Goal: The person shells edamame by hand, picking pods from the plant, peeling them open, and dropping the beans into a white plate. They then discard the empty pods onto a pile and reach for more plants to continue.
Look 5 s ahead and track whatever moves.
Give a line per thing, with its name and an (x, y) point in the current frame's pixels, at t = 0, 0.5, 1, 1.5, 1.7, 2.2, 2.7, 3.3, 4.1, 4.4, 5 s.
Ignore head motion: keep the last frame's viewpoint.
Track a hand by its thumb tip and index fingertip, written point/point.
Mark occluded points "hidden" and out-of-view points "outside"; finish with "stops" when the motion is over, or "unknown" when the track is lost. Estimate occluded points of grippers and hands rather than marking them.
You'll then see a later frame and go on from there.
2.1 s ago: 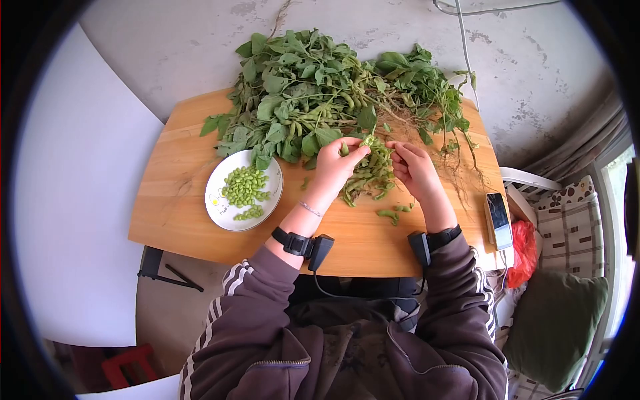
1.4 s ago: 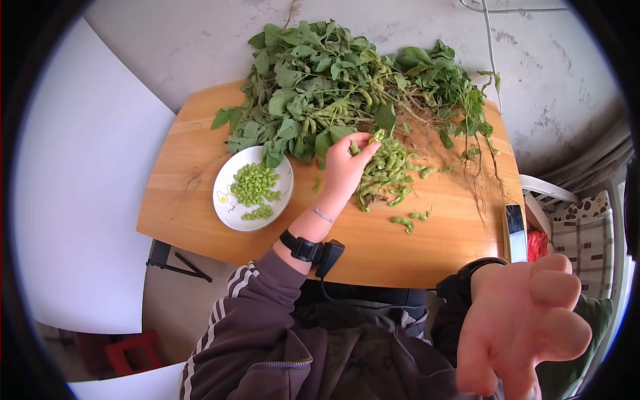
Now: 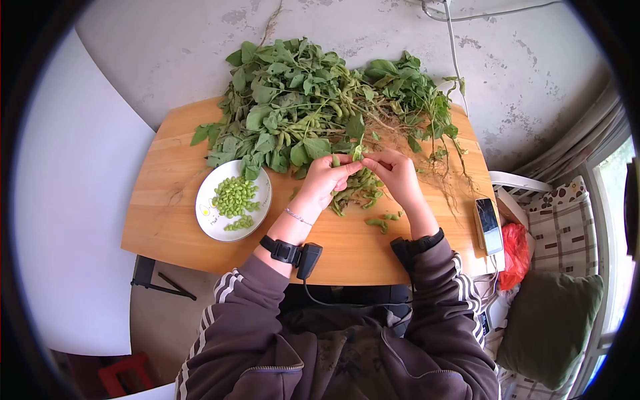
green edamame pod: (335, 160) (335, 160) (338, 164) (350, 176) (353, 177) (351, 156) (356, 159) (368, 169) hidden hidden (363, 165)
left hand: (357, 163)/(356, 162) (358, 162)/(357, 159) (355, 164)/(353, 150) (347, 147)/(370, 161) (354, 152)/(372, 165) (359, 160)/(356, 154) (362, 165)/(359, 155) (363, 174)/(366, 165) (364, 176)/(363, 172) (365, 178)/(365, 174) (369, 167)/(363, 158)
right hand: (365, 163)/(367, 158) (371, 158)/(371, 157) (392, 151)/(389, 156) (359, 164)/(356, 160) (360, 165)/(358, 162) (371, 161)/(374, 156) (368, 162)/(374, 162) (372, 172)/(377, 172) (372, 169)/(369, 179) (373, 167)/(375, 182) (378, 162)/(385, 176)

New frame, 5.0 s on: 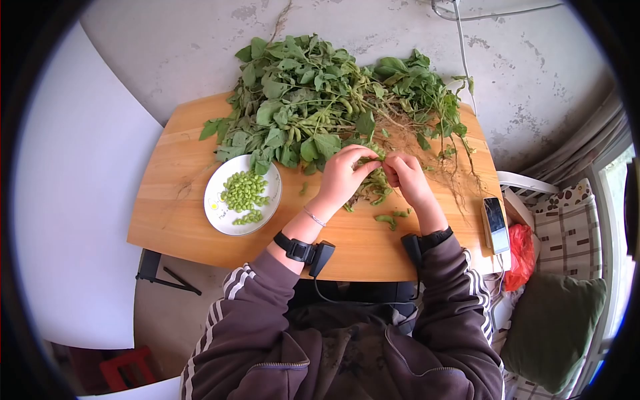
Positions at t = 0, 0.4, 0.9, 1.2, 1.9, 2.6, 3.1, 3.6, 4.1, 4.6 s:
green edamame pod: (374, 161) (355, 143) (373, 151) (372, 156) stops
left hand: (379, 163)/(374, 155) (347, 135)/(354, 134) (370, 154)/(372, 150) (372, 158)/(370, 156) (373, 163)/(368, 158) (377, 161)/(376, 154) (373, 165)/(373, 156) stops
right hand: (388, 158)/(396, 173) (384, 157)/(379, 154) (377, 161)/(382, 150) (374, 164)/(382, 158) (377, 158)/(375, 159) (381, 157)/(382, 164) (378, 160)/(380, 166) (380, 156)/(379, 162) (381, 156)/(381, 162) (376, 159)/(377, 163)

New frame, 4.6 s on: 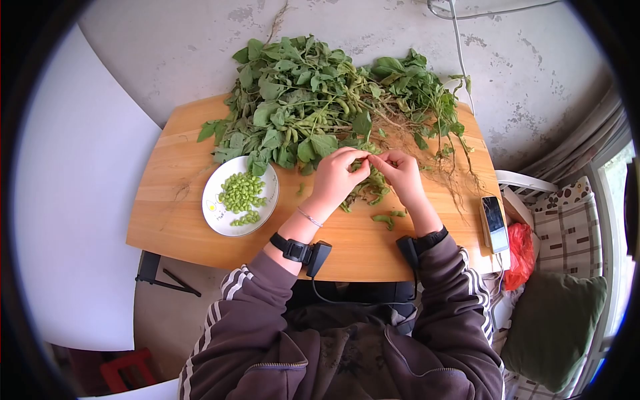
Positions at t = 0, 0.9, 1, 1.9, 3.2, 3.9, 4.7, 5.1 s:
left hand: (367, 162)/(367, 155) (367, 163)/(365, 156) (367, 164)/(365, 157) (366, 167)/(356, 164) (370, 166)/(368, 159) stops

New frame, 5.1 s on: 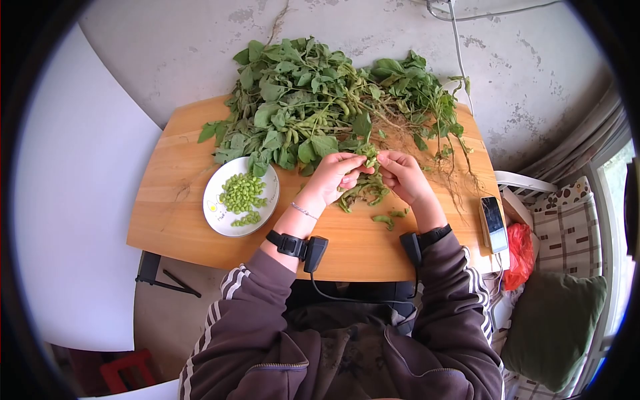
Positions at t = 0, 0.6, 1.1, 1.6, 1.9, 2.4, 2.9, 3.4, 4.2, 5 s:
right hand: (382, 154)/(375, 157) (374, 157)/(379, 143) (369, 163)/(373, 156) (399, 149)/(394, 152) (378, 156)/(375, 156) (369, 162)/(371, 160) (371, 159)/(372, 161) (397, 149)/(396, 159) (377, 156)/(374, 160) (373, 159)/(376, 156)

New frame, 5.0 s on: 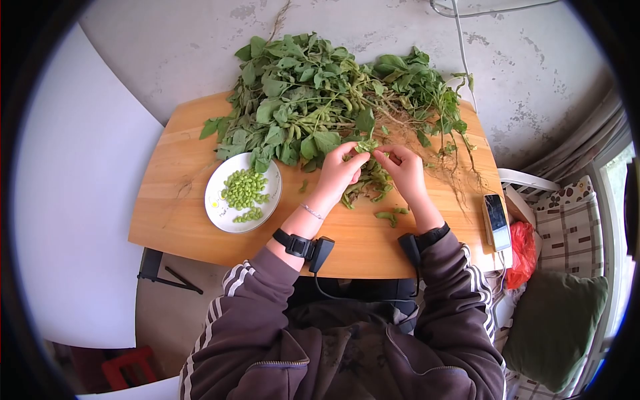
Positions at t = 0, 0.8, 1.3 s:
right hand: (376, 155)/(380, 152) (373, 156)/(379, 158) (397, 146)/(390, 152)

